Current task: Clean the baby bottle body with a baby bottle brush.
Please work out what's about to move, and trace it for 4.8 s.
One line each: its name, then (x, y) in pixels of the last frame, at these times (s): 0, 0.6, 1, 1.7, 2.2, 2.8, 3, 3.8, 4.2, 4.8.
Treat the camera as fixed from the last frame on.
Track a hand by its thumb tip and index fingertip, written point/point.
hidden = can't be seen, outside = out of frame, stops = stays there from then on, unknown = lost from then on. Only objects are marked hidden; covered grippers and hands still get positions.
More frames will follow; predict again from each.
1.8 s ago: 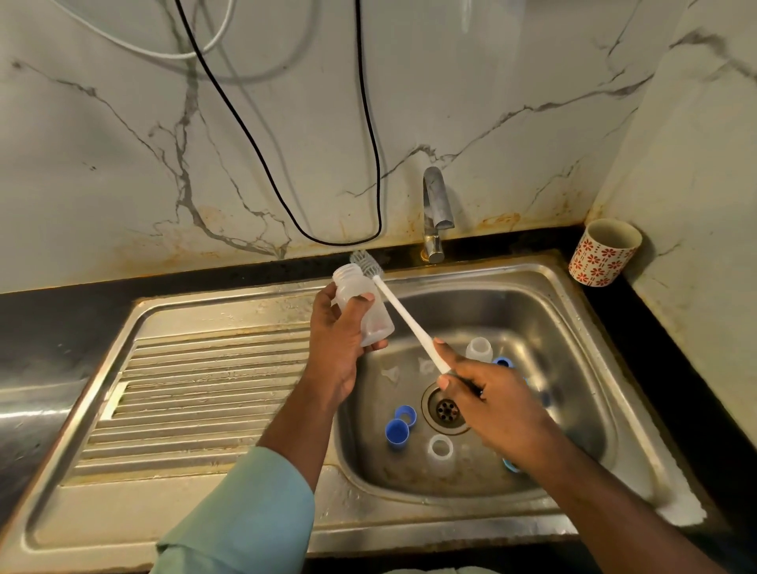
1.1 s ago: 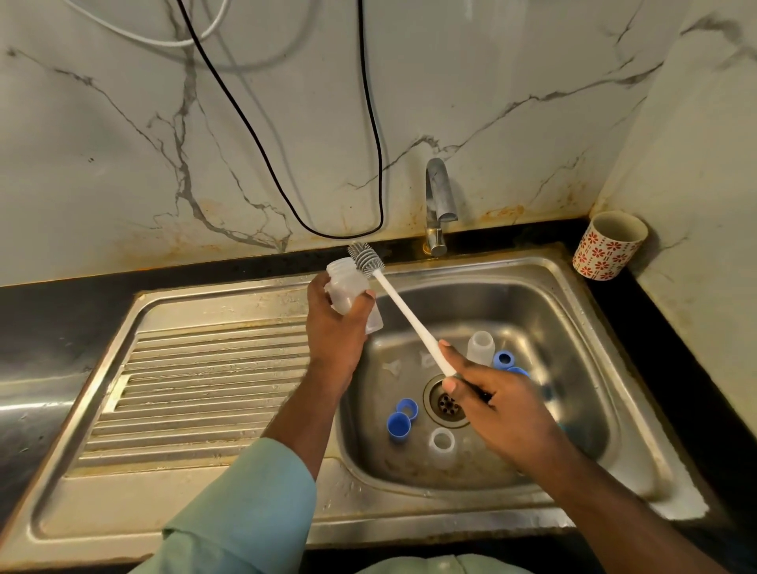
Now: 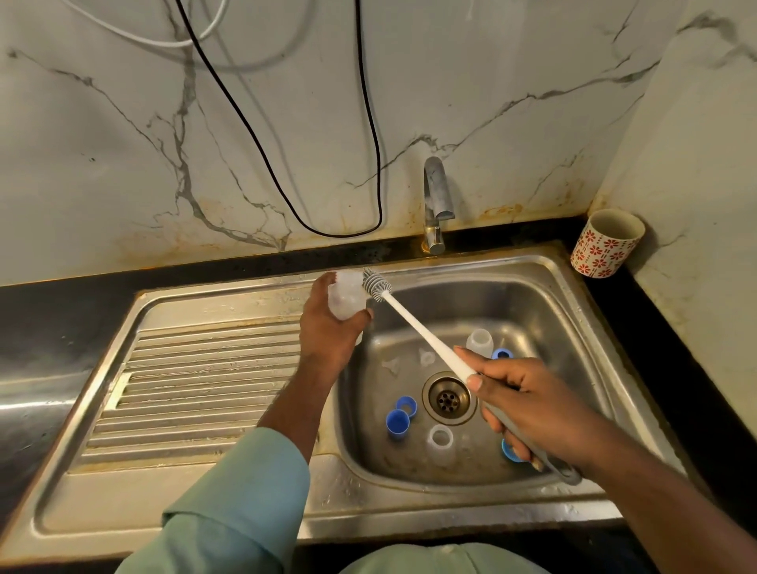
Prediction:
white and grey bottle brush: (455, 361) (450, 361) (449, 364) (446, 343) (433, 345) (435, 331) (436, 335) (432, 344) (454, 341) (417, 361)
small translucent baby bottle: (348, 296) (347, 292) (339, 294) (343, 301) (353, 298) (354, 290) (366, 290) (352, 282) (358, 301) (311, 281)
left hand: (372, 307)/(336, 274) (365, 304)/(328, 269) (359, 317)/(331, 273) (340, 323)/(329, 274) (354, 317)/(342, 277) (350, 310)/(339, 268) (362, 309)/(352, 267) (368, 298)/(336, 262) (361, 291)/(366, 290) (308, 259)/(310, 268)
right hand: (470, 374)/(452, 340) (465, 383)/(446, 347) (465, 394)/(441, 359) (466, 358)/(453, 334) (443, 365)/(435, 344) (441, 348)/(437, 321) (441, 350)/(439, 333) (441, 359)/(434, 359) (470, 365)/(452, 347) (430, 385)/(408, 354)

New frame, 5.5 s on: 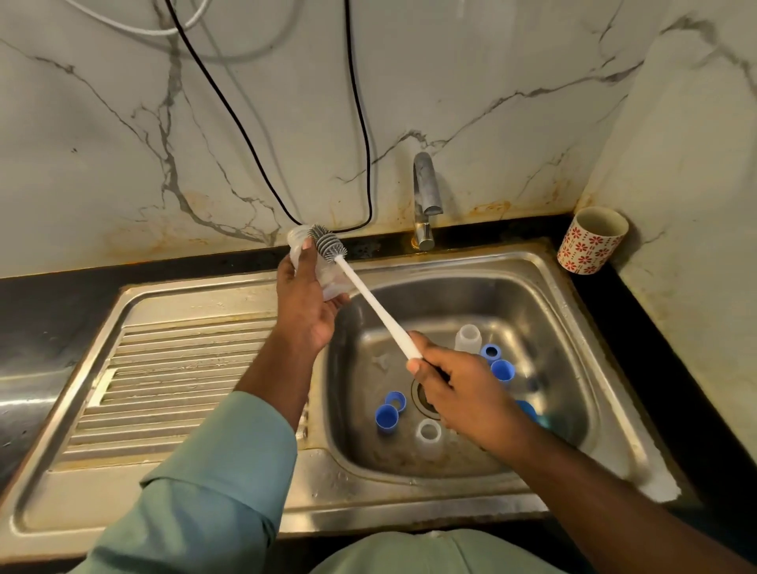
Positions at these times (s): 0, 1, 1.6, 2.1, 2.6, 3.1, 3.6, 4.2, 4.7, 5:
white and grey bottle brush: (401, 338) (406, 337) (417, 354) (414, 337) (413, 342) (408, 342) (401, 333) (415, 331) (409, 359) (403, 365)
small translucent baby bottle: (321, 263) (331, 273) (307, 270) (322, 263) (323, 264) (312, 269) (321, 275) (336, 272) (297, 266) (298, 273)
left hand: (309, 244)/(309, 250) (332, 253)/(329, 264) (312, 252)/(314, 263) (323, 249)/(318, 257) (313, 253)/(320, 256) (310, 254)/(311, 260) (323, 245)/(322, 266) (336, 254)/(333, 267) (297, 244)/(294, 260) (288, 256)/(299, 261)
right hand: (413, 360)/(397, 342) (419, 357)/(403, 340) (429, 376)/(410, 357) (421, 365)/(417, 316) (425, 365)/(410, 331) (418, 358)/(404, 350) (417, 355)/(403, 345) (428, 354)/(413, 352) (420, 381)/(401, 366) (415, 387)/(397, 374)

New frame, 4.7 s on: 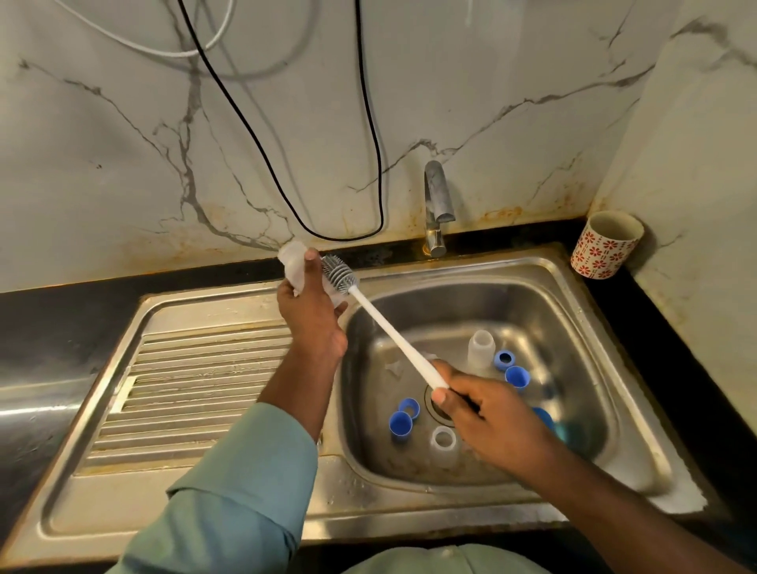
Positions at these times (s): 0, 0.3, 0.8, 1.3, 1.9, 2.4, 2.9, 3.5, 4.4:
white and grey bottle brush: (423, 366) (418, 371) (410, 341) (432, 371) (434, 366) (433, 345) (439, 367) (444, 372) (454, 377)
small translucent baby bottle: (312, 275) (314, 281) (341, 286) (329, 280) (314, 279) (351, 283) (337, 280) (345, 282) (342, 284)
left hand: (312, 253)/(309, 268) (303, 265)/(313, 269) (335, 263)/(331, 274) (316, 258)/(323, 265) (301, 252)/(308, 266) (353, 255)/(343, 266) (330, 248)/(330, 263) (345, 244)/(343, 257) (336, 247)/(349, 255)
right hand: (435, 387)/(416, 372) (430, 393)/(412, 380) (422, 363)/(408, 356) (444, 390)/(428, 378) (446, 387)/(427, 369) (447, 370)/(431, 362) (452, 390)/(434, 366) (459, 386)/(443, 368) (466, 393)/(454, 368)

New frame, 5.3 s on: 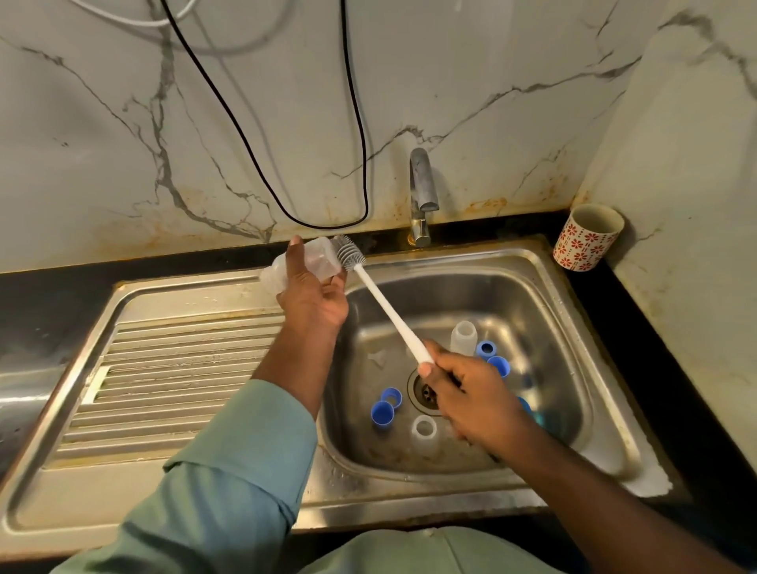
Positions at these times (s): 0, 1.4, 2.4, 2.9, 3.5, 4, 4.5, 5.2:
white and grey bottle brush: (413, 342) (438, 364) (453, 358) (466, 359) (463, 377) (470, 355) (468, 342) (437, 347)
small translucent baby bottle: (303, 265) (349, 324) (361, 362) (366, 376) stops
translucent baby bottle with blue print: (425, 434) (425, 434) (425, 434) (383, 381) (328, 310) (346, 302) (353, 302) (333, 295)
left hand: (307, 231)/(299, 261) (368, 312)/(341, 311) (379, 382)/(377, 352) (435, 444)/(437, 424) (336, 297)/(337, 303) (361, 292)/(344, 296) (362, 293)/(362, 299) (341, 290)/(325, 290)
right hand: (425, 360)/(409, 345) (449, 378)/(439, 370) (458, 370)/(455, 365) (471, 369)/(468, 359) (481, 398)/(467, 366) (493, 374)/(482, 344) (486, 369)/(484, 335) (461, 358)/(471, 373)

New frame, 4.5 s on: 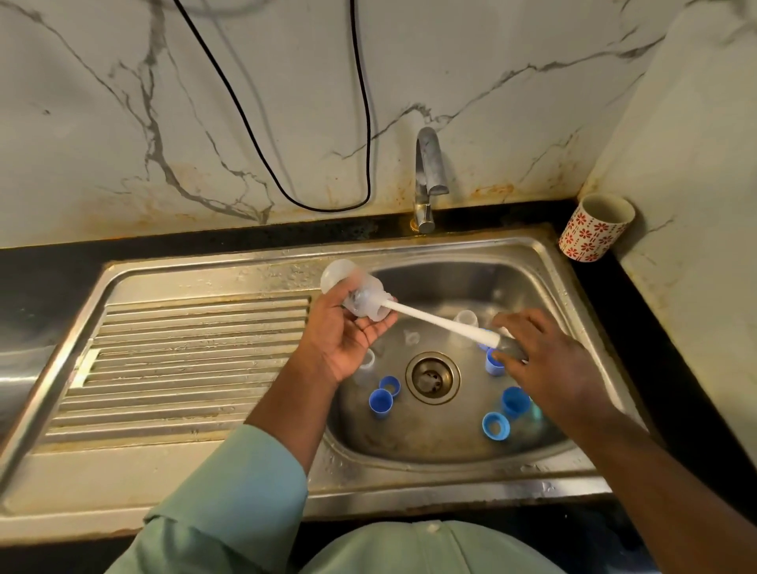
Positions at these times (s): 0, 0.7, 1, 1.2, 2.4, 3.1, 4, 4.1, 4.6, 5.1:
white and grey bottle brush: (473, 333) (443, 338) (451, 346) (453, 350) (439, 378) (435, 380) (413, 363) (433, 350) (433, 344) (429, 344)
translucent baby bottle with blue print: (355, 289) (334, 282) (342, 282) (344, 281) (336, 309) (322, 304) (289, 309) (297, 306) (305, 296) (301, 313)
left hand: (365, 279)/(364, 285) (343, 276)/(326, 276) (348, 278)/(341, 272) (341, 280)/(354, 266) (286, 266)/(342, 272) (279, 264)/(324, 269) (242, 273)/(290, 276) (248, 275)/(295, 274) (253, 262)/(302, 266) (261, 285)/(301, 283)
right hand: (492, 360)/(490, 325) (468, 349)/(478, 365) (473, 361)/(484, 387) (475, 368)/(476, 387) (461, 393)/(474, 424) (447, 428)/(451, 416) (434, 394)/(437, 351) (450, 377)/(460, 360) (454, 355)/(458, 373) (457, 365)/(470, 348)

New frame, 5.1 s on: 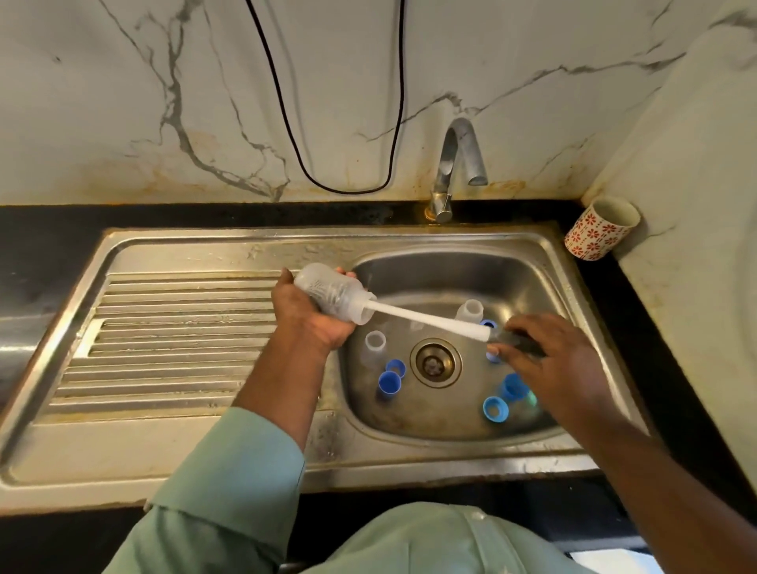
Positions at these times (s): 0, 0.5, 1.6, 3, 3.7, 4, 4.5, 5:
white and grey bottle brush: (461, 328) (431, 334) (419, 344) (442, 291) (409, 330) (418, 310) (429, 250) (391, 317)
translucent baby bottle with blue print: (334, 292) (314, 280) (302, 281) (315, 280) (269, 261) (266, 269) (285, 297) (249, 274)
left hand: (296, 262)/(335, 263) (277, 253)/(315, 249) (253, 262)/(292, 249) (282, 252)/(312, 250) (205, 255)/(243, 245) (199, 249)/(233, 247) (256, 270)/(275, 281) (195, 262)/(215, 277)
right hand: (490, 348)/(500, 333) (451, 355)/(462, 358) (444, 353)/(430, 351) (472, 297)/(474, 286) (435, 349)/(444, 370) (450, 350)/(444, 320) (467, 241)/(474, 222) (431, 351)/(436, 331)

